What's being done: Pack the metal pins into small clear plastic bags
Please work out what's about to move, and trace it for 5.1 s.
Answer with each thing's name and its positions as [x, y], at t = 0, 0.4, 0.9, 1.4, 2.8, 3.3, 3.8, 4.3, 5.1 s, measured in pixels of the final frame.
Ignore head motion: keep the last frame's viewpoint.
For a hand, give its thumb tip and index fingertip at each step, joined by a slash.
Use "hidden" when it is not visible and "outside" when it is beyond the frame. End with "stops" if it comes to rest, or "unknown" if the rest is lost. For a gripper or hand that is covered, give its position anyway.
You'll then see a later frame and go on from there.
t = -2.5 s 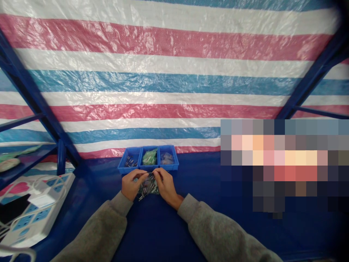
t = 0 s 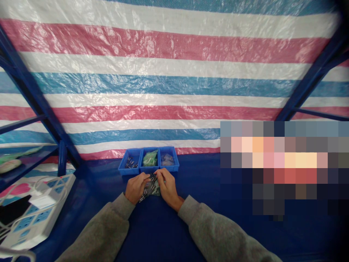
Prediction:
right hand: [160, 173]/[155, 176] [161, 173]/[155, 176] [161, 173]/[155, 175] [154, 178]/[152, 174] [156, 175]/[154, 181] [157, 175]/[154, 180] [153, 179]/[150, 178] [157, 175]/[155, 177] [156, 175]/[153, 179]

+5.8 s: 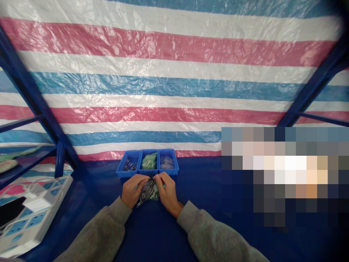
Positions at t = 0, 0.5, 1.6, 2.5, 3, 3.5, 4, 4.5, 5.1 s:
left hand: [146, 181]/[149, 180] [145, 180]/[147, 176] [146, 180]/[148, 179] [147, 181]/[148, 177] [148, 182]/[148, 178] [148, 181]/[148, 179] [146, 179]/[147, 176] [145, 180]/[149, 177] [144, 179]/[147, 173]
right hand: [159, 177]/[154, 182] [154, 181]/[151, 182] [155, 179]/[152, 181] [157, 179]/[152, 180] [156, 179]/[153, 181] [156, 179]/[152, 182] [159, 177]/[154, 178] [159, 177]/[154, 179] [152, 182]/[150, 181]

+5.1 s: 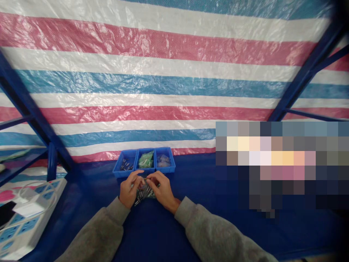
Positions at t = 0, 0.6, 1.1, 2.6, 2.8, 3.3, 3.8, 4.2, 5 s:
left hand: [141, 178]/[144, 172] [143, 179]/[145, 177] [143, 179]/[145, 174] [143, 179]/[144, 179] [141, 178]/[141, 180] [143, 179]/[144, 178] stops
right hand: [149, 181]/[147, 180] [153, 176]/[150, 182] [155, 175]/[151, 178] [153, 178]/[151, 182] [150, 180]/[148, 181] [150, 180]/[148, 184] [151, 178]/[147, 179] stops

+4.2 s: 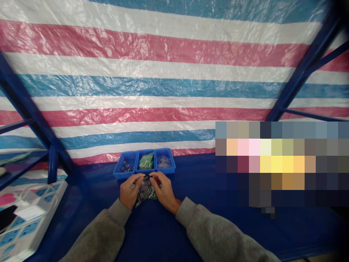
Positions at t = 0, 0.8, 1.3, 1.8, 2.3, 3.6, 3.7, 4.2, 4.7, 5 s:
metal pin: [147, 175] [147, 178] [132, 169] hidden hidden hidden hidden hidden hidden hidden
left hand: [143, 179]/[145, 176] [144, 181]/[145, 177] [131, 171]/[131, 168] [133, 172]/[136, 167] [145, 182]/[146, 181] [144, 180]/[146, 180] [143, 180]/[146, 179] [146, 180]/[147, 179] [147, 181]/[147, 180] [146, 180]/[145, 174]
right hand: [152, 180]/[149, 176] [153, 179]/[151, 183] [156, 177]/[151, 185] [155, 177]/[152, 183] [153, 182]/[150, 180] stops

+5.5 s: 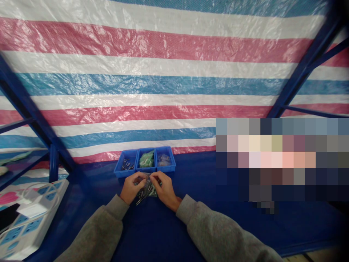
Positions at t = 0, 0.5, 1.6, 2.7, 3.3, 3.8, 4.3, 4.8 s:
left hand: [146, 180]/[147, 180] [146, 177]/[143, 166] [147, 180]/[147, 178] [146, 178]/[146, 179] [146, 179]/[149, 176] [145, 178]/[147, 177] [145, 177]/[143, 179] [145, 176]/[146, 176]
right hand: [153, 178]/[150, 180] [155, 178]/[150, 172] [152, 178]/[150, 176] [151, 179]/[150, 181] stops

